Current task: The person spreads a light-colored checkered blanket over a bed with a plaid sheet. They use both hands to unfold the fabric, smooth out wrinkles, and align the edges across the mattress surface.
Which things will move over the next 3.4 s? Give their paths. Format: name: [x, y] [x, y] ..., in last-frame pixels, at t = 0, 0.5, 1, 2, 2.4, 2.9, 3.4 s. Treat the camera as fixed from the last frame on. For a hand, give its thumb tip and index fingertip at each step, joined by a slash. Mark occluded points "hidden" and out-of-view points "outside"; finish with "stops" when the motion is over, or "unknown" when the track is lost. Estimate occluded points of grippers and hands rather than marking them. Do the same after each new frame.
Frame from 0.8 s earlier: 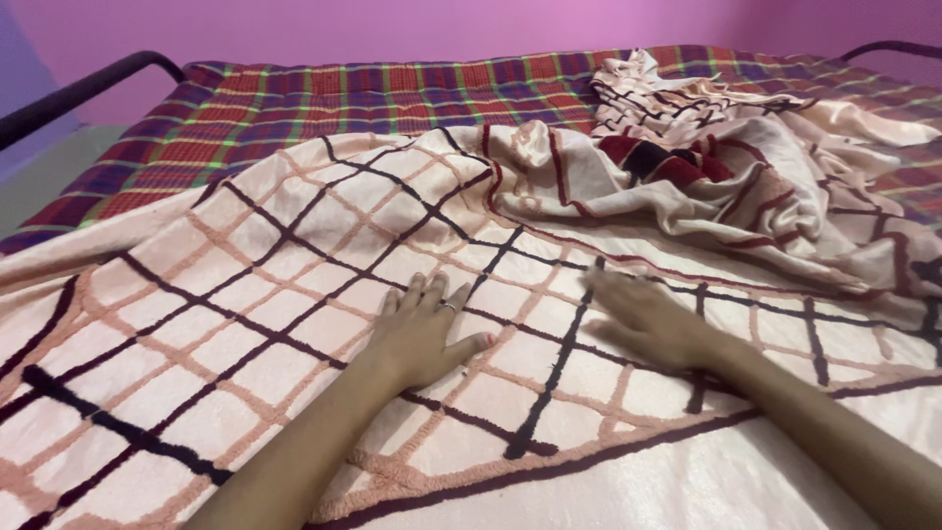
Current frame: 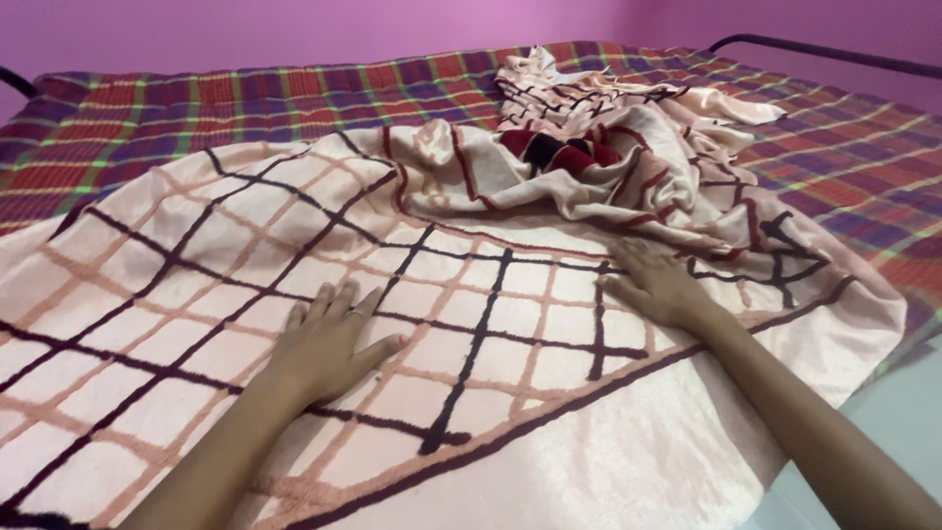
light pink checkered blanket: [419, 280] [436, 276] [441, 270] [430, 275] [445, 272] [421, 277] [418, 285]
left hand: [400, 343]/[373, 289] [401, 348]/[371, 298] [622, 358]/[570, 294] [672, 360]/[640, 302] [671, 359]/[642, 304] [463, 343]/[453, 292] [387, 344]/[363, 292]
right hand: [607, 285]/[613, 245] [657, 309]/[648, 269] [829, 310]/[830, 286] outside outside [641, 279]/[629, 255] [423, 374]/[396, 312]

